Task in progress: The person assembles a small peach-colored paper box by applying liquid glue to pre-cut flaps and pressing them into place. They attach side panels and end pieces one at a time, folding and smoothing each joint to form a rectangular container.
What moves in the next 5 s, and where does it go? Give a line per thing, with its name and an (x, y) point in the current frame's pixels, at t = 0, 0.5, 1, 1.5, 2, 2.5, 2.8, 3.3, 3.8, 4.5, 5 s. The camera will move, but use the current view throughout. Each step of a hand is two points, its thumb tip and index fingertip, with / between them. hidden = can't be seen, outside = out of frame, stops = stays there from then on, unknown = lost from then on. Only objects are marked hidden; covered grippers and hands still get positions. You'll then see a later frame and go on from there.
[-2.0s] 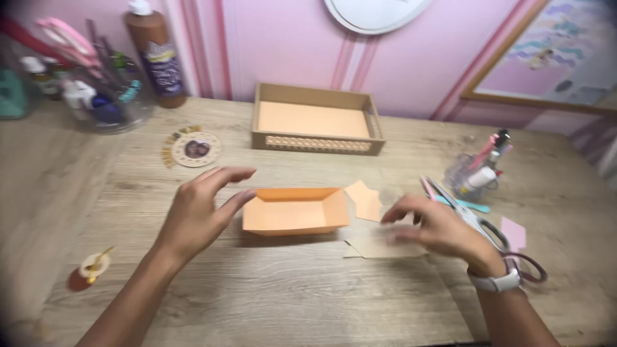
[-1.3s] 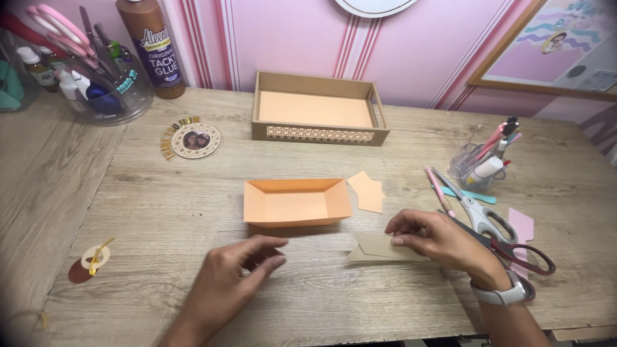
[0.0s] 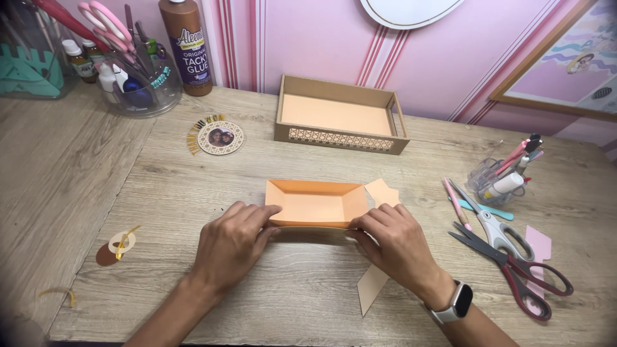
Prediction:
peach paper box: (315, 203) (313, 198) (319, 186) (319, 187) (318, 187) (313, 202) (312, 202) (311, 207) (314, 206) stops
beige trapezoid paper strip: (314, 227) (314, 221) (319, 204) (319, 203) (317, 207) (315, 225) (314, 215) (308, 190) (311, 187) (312, 189) (350, 148)
left hand: (277, 231)/(278, 210) (275, 220)/(270, 218) (279, 196)/(279, 173) (279, 197)/(277, 178) (277, 205)/(277, 186) (267, 226)/(275, 224) (273, 210)/(281, 205) (273, 191)/(280, 180) (272, 185)/(279, 181) (276, 183)/(282, 178) (292, 178)/(268, 159)
right hand: (354, 229)/(357, 230) (359, 221)/(360, 216) (357, 210)/(362, 205) (360, 201)/(361, 199) (357, 209)/(359, 204) (359, 223)/(358, 221) (356, 221)/(353, 219) (342, 190)/(342, 188) (344, 193)/(344, 170) (344, 188)/(341, 178) (388, 178)/(391, 174)

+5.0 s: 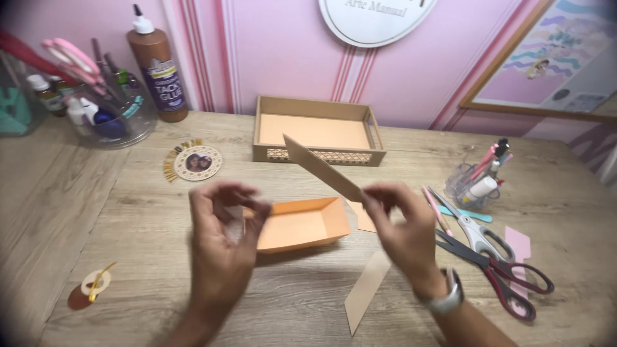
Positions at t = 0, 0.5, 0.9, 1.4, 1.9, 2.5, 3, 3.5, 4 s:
beige trapezoid paper strip: (324, 171) (278, 237) (268, 261) (269, 266) (266, 262) (269, 264) (284, 273) (304, 285) (306, 283)
small white glue bottle with yellow tip: (481, 188) (481, 188) (493, 187) (353, 290) (349, 298) (337, 292) (320, 276) (303, 255) (315, 245)
left hand: (266, 207)/(242, 189) (300, 261)/(287, 226) (280, 281)/(275, 241) (282, 291)/(280, 249) (282, 288)/(277, 246) (287, 291)/(282, 248) (303, 303)/(294, 256) (318, 308)/(310, 263) (323, 309)/(315, 264)
right hand: (364, 197)/(366, 193) (476, 179)/(520, 172) (483, 185)/(501, 183) (354, 296)/(359, 278) (345, 301)/(350, 287) (332, 296)/(339, 278) (317, 282)/(323, 264) (300, 259)/(309, 242) (310, 249)/(318, 232)

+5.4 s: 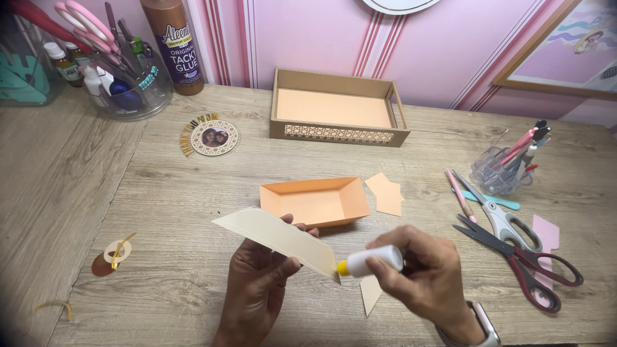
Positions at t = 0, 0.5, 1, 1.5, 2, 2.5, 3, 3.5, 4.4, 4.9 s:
beige trapezoid paper strip: (280, 238) (276, 235) (277, 231) (301, 221) (314, 190) (300, 188) (302, 187) (303, 184) (311, 182) (310, 182)
small white glue bottle with yellow tip: (371, 262) (373, 273) (531, 165) (509, 174) stops
left hand: (297, 263)/(287, 220) (296, 262)/(286, 219) (289, 249)/(280, 217) (314, 231)/(293, 212) (274, 231)/(249, 193) (266, 211)/(278, 151) (274, 192)/(278, 153) (275, 183)/(279, 176) (272, 182)/(281, 179) (273, 184)/(282, 166)
right hand: (370, 262)/(372, 254) (368, 274)/(373, 265) (519, 162)/(532, 173) (353, 236)/(381, 247) (358, 193)/(366, 190) (331, 181)/(333, 180) (329, 181)/(331, 180) (327, 179)/(331, 179) (344, 181)/(344, 155) (342, 188)/(346, 156)

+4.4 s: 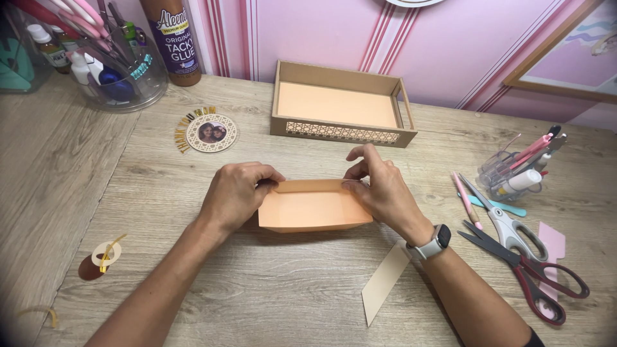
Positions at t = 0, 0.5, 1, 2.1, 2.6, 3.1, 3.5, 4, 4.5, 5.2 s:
peach paper box: (314, 206) (314, 206) (313, 206) (303, 224) (292, 163) (317, 216) (323, 221) (321, 226) (326, 224) (321, 223)
beige trapezoid paper strip: (312, 186) (311, 187) (306, 187) (311, 202) hidden hidden hidden hidden hidden hidden
left hand: (271, 186)/(281, 182) (272, 188)/(283, 169) (267, 194)/(274, 153) (291, 199)/(291, 198) (283, 170)/(273, 168) (330, 310)/(317, 270) (325, 296)/(293, 251) (314, 273)/(290, 247) (315, 276)/(293, 246) (338, 265)/(324, 249)
right hand: (347, 186)/(348, 159) (345, 194)/(350, 159) (344, 187)/(351, 153) (337, 196)/(326, 166) (308, 249)/(359, 155) (356, 208)/(357, 163) (308, 297)/(312, 253) (358, 253)/(343, 222) (338, 254)/(328, 232) (361, 248)/(364, 245)

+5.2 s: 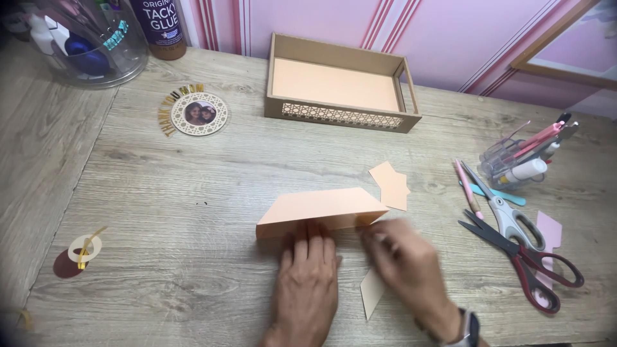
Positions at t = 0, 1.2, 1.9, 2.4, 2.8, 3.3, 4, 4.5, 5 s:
peach paper box: (321, 211) (322, 229) (321, 228) (321, 229) (323, 226) (323, 221) stops
left hand: (339, 256)/(325, 239) (345, 263)/(350, 219) (344, 262)/(348, 227) (346, 261)/(348, 226) (327, 308)/(330, 310) (271, 271)/(257, 223) (264, 268)/(272, 206) (267, 280)/(259, 203) (293, 286)/(274, 253)
right hand: (366, 240)/(369, 237) (373, 240)/(360, 225) (374, 239)/(361, 226) (374, 242)/(361, 227) (346, 266)/(331, 250) (307, 273)/(283, 257) (305, 271)/(284, 257) (310, 270)/(284, 256) (302, 269)/(290, 253)

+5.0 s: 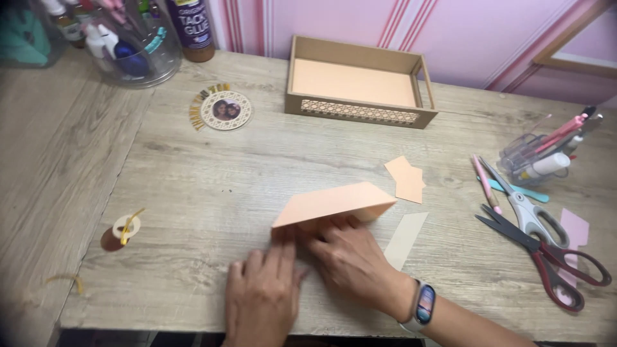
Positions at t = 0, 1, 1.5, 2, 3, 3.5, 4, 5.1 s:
peach paper box: (333, 207) (324, 195) (325, 196) (323, 198) (325, 198) (323, 200) (344, 199) (323, 187)
left hand: (306, 268)/(289, 237) (295, 251)/(282, 218) (293, 245)/(284, 218) (296, 241)/(290, 215) (295, 243)/(291, 221) (297, 244)/(291, 226) (346, 223)/(338, 216) (279, 234)/(216, 195)
right hand: (314, 252)/(303, 238) (351, 223)/(351, 236) (355, 224)/(352, 210) (368, 226)/(350, 186) (361, 221)/(366, 228) (380, 227)/(365, 194) (399, 220)/(408, 221) (357, 187)/(334, 138)

